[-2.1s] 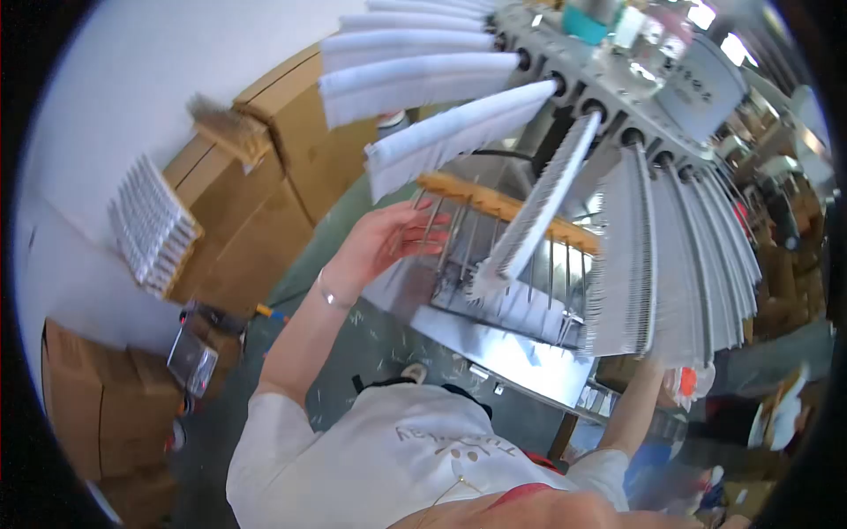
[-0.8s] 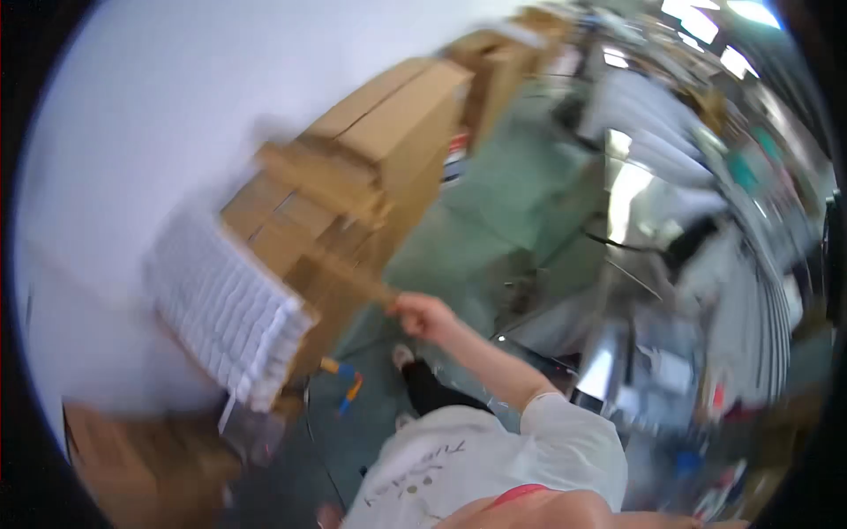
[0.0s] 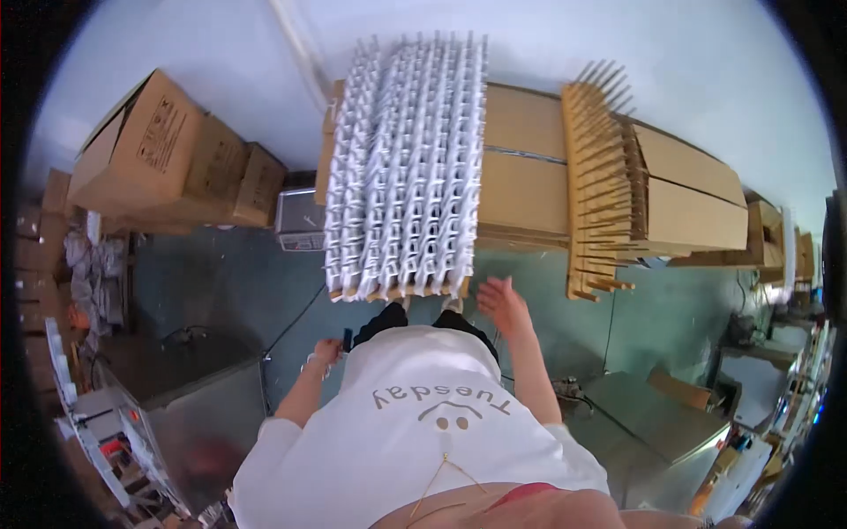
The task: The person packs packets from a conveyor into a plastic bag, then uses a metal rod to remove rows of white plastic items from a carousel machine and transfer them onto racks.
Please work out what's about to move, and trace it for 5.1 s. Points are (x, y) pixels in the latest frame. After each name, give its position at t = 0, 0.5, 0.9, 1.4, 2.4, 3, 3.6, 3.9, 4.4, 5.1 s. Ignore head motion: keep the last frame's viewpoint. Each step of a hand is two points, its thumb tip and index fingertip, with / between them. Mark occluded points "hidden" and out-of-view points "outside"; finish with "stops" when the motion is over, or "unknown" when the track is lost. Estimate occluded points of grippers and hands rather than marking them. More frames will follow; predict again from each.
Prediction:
wooden peg rack loaded with white items: (468, 172) (485, 169) (556, 198) (526, 392) outside outside outside outside outside outside
left hand: (338, 340)/(340, 345) (321, 345)/(324, 347) (201, 219)/(209, 227) (597, 225)/(537, 312) outside outside outside outside outside outside
right hand: (512, 282)/(490, 280) (483, 236)/(472, 231) (540, 268)/(531, 264) (483, 458)/(472, 450) outside outside outside outside outside outside

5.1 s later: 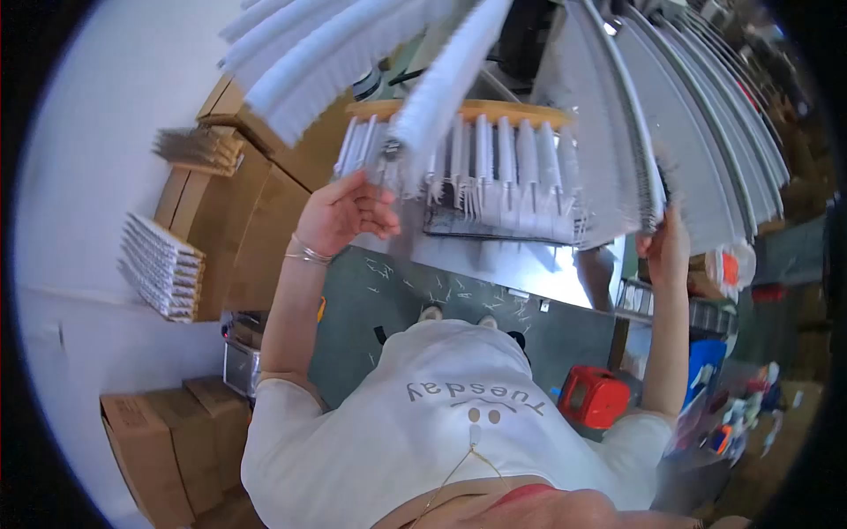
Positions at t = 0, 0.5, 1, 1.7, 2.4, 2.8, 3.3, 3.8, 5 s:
wooden peg rack loaded with white items: (476, 145) (502, 148) stops
metal rod: hidden hidden (516, 220) (426, 245) (289, 284) (292, 279) (296, 238) (307, 227) (321, 323)
row of white plastic items: hidden hidden (511, 224) (433, 253) (317, 297) (324, 289) (329, 226) (337, 221) (345, 313)
left hand: (350, 173)/(386, 200) (469, 237)/(449, 189) (461, 217)/(437, 183) (388, 258)/(386, 240) (300, 200)/(321, 209) (321, 207)/(347, 228) (322, 156)/(331, 142) (340, 148)/(345, 136) (325, 209)/(330, 215)
right hand: (674, 200)/(652, 221) (596, 241)/(602, 229) (599, 234)/(600, 226) (577, 305)/(574, 303) (318, 441)/(325, 419) (264, 385)/(302, 383) (280, 312)/(302, 309) (278, 320)/(300, 320) (330, 416)/(326, 418)

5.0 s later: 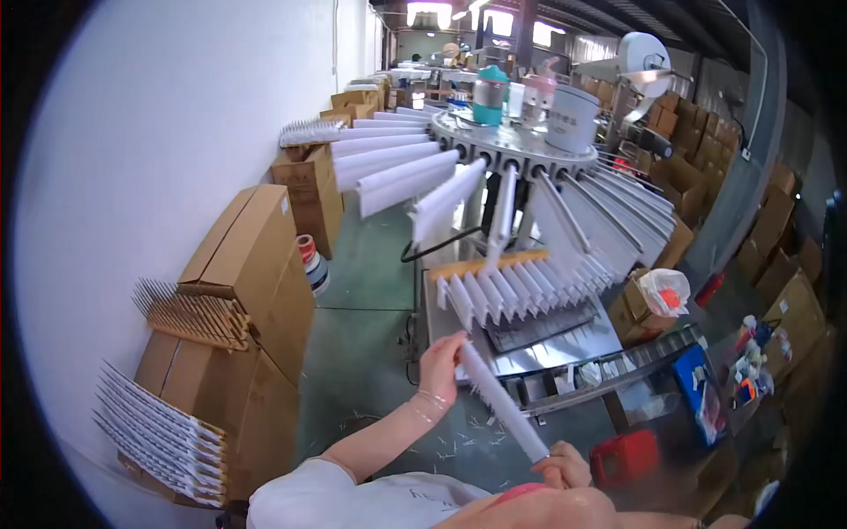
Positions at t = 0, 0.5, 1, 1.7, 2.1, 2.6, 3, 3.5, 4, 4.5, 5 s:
metal rod: (506, 402) (606, 473) (643, 466) (674, 355) (679, 308) (688, 256) (682, 229) (693, 203) (677, 199) (653, 187) (678, 202)
row of white plastic items: (502, 401) (603, 464) (647, 460) (671, 356) (673, 313) (686, 262) (679, 237) (689, 211) (678, 205) (636, 189) (634, 190)
left hand: (459, 336)/(461, 341) (614, 411)/(617, 423) (677, 412)/(678, 422) (669, 300)/(668, 309) (690, 338)/(689, 337) (679, 278)/(678, 277) (662, 232)/(663, 221) (667, 198)/(675, 185) (658, 217)/(652, 203) (657, 248)/(654, 232) (665, 220)/(667, 216)
right hand: (545, 462)/(540, 469) outside/(598, 526) (680, 415)/(670, 413) (679, 304)/(676, 307) (663, 275)/(663, 280) (697, 232)/(695, 235) (706, 228)/(703, 227) (722, 221)/(718, 217) (707, 217)/(706, 211) (672, 200)/(671, 197) (707, 215)/(691, 211)

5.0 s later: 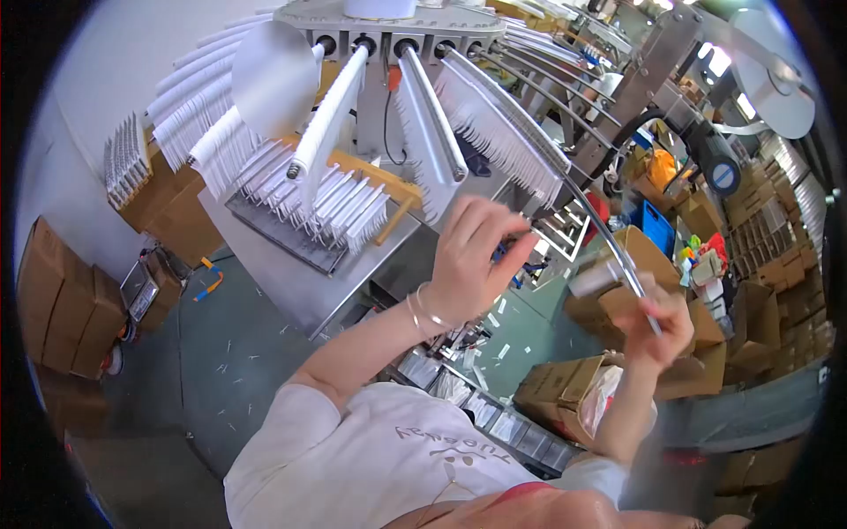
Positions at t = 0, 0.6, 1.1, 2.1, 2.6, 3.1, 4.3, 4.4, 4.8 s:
metal rod: (606, 235) (627, 286) (511, 395) (180, 396) (138, 293) (146, 156) (154, 152) (145, 156) (133, 200)
left hand: (525, 240)/(521, 227) (553, 197)/(546, 198) (585, 424)/(622, 367) (184, 323)/(188, 313) (147, 270)/(133, 241) (199, 158)/(204, 138) (213, 152)/(226, 142) (204, 154)/(214, 146) (166, 196)/(170, 192)
right hand: (663, 355)/(641, 301) (659, 414)/(666, 392) (610, 394)/(615, 380) (197, 487)/(187, 468) (135, 351)/(143, 335) (119, 216)/(134, 203) (132, 178)/(138, 177) (129, 179)/(133, 183) (118, 215)/(122, 214)

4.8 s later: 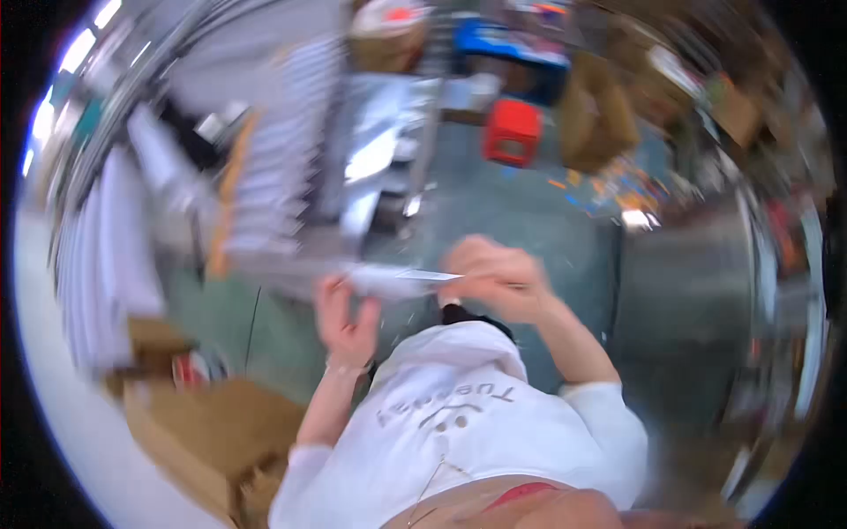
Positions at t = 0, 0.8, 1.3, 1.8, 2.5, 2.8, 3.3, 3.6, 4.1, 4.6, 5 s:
metal rod: (413, 275) (321, 248) (345, 223) (336, 220) (292, 218) (309, 212) (435, 248) (433, 272) (543, 200) (530, 137) (463, 38)
row of white plastic items: hidden (265, 241) (389, 230) (384, 224) (312, 216) (328, 210) (445, 247) (438, 265) (534, 200) (527, 142) (466, 51)
left hand: (367, 299)/(356, 280) (241, 263)/(242, 251) (336, 248)/(333, 236) (325, 244)/(324, 234) (244, 251)/(233, 238) (254, 247)/(250, 235) (351, 215)/(362, 217) (399, 202)/(412, 206) (533, 127)/(539, 135) (519, 85)/(527, 94) (476, 52)/(471, 60)
right hand: (465, 291)/(454, 295) (397, 250)/(398, 254) (475, 243)/(474, 248) (465, 228)/(461, 235) (380, 200)/(389, 216) (418, 189)/(427, 208) (568, 276)/(560, 278) (472, 387)/(468, 375) (566, 132)/(561, 137) (522, 75)/(519, 80) (451, 17)/(451, 21)

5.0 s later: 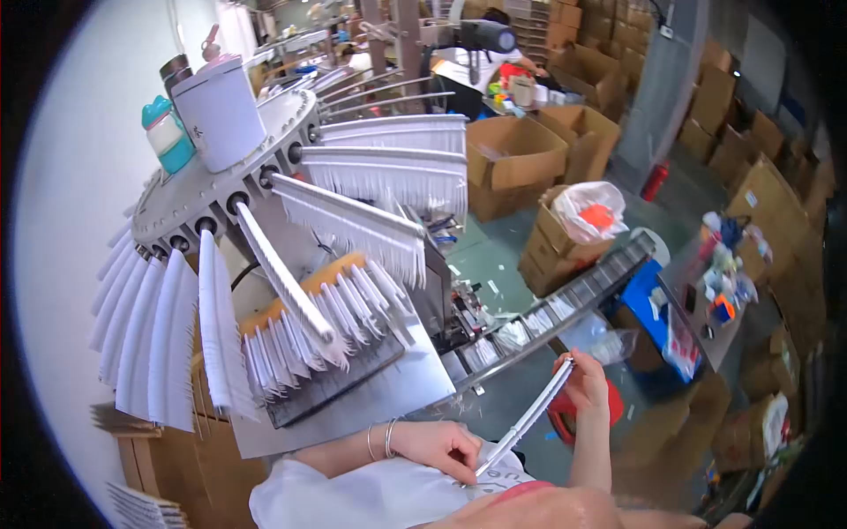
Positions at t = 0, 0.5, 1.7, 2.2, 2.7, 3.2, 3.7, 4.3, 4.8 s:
metal rod: (527, 418) (578, 286) (603, 184) (600, 173) (600, 166) (575, 173) (543, 143) (537, 101) (521, 103)
row of white plastic items: (531, 417) (581, 285) (596, 192) (594, 181) (593, 172) (565, 177) (546, 150) (537, 109) (521, 112)
left hand: (473, 478)/(465, 475) (551, 349)/(549, 350) (553, 206)/(548, 195) (536, 186)/(527, 178) (538, 177)/(528, 168) (503, 191)/(492, 183) (500, 167)/(483, 154) (508, 116)/(489, 103) (504, 103)/(487, 88)
right hand: (578, 349)/(571, 356) (599, 227)/(596, 233) (639, 171)/(636, 174) (645, 167)/(640, 167) (645, 166)/(640, 166) (627, 170)/(622, 171) (603, 130)/(596, 132) (585, 99)/(578, 99) (582, 102)/(574, 100)

